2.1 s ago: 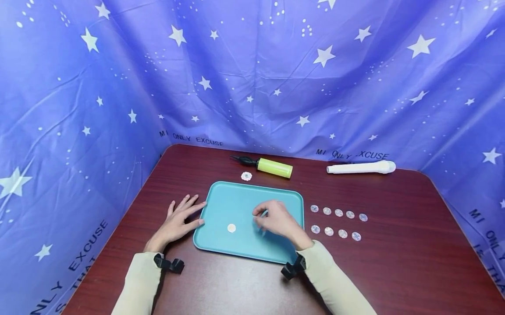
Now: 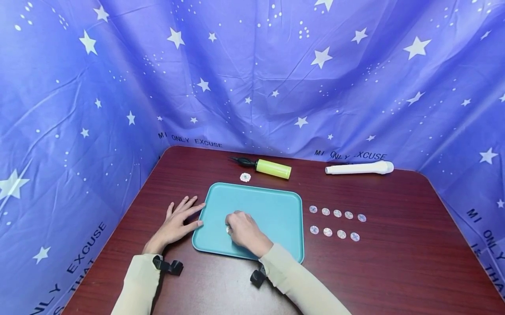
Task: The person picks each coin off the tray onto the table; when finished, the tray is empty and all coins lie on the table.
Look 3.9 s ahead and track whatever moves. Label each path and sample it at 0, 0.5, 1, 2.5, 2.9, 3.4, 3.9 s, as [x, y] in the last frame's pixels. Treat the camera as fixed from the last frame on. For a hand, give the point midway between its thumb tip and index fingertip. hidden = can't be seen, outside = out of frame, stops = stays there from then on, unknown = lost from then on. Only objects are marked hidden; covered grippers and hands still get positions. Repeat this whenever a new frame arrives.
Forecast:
small round silver coin: [229, 229] [229, 230] [236, 218] [236, 220] [238, 222] [242, 222] [254, 219]
right hand: [234, 230] [232, 230] [239, 223] [236, 222] [239, 222] [246, 220] [258, 218]

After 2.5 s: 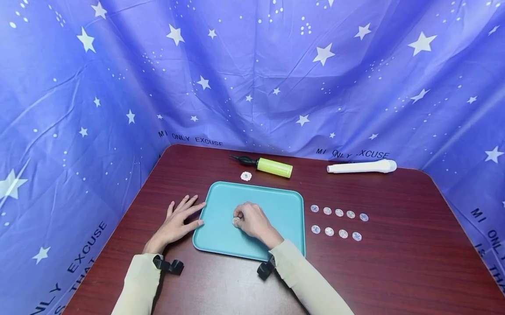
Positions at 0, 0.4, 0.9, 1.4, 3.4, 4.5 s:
small round silver coin: [237, 220] [238, 221] [243, 222] [255, 219] [358, 229] [373, 238]
right hand: [237, 221] [240, 222] [246, 219] [259, 218] [367, 229] [381, 241]

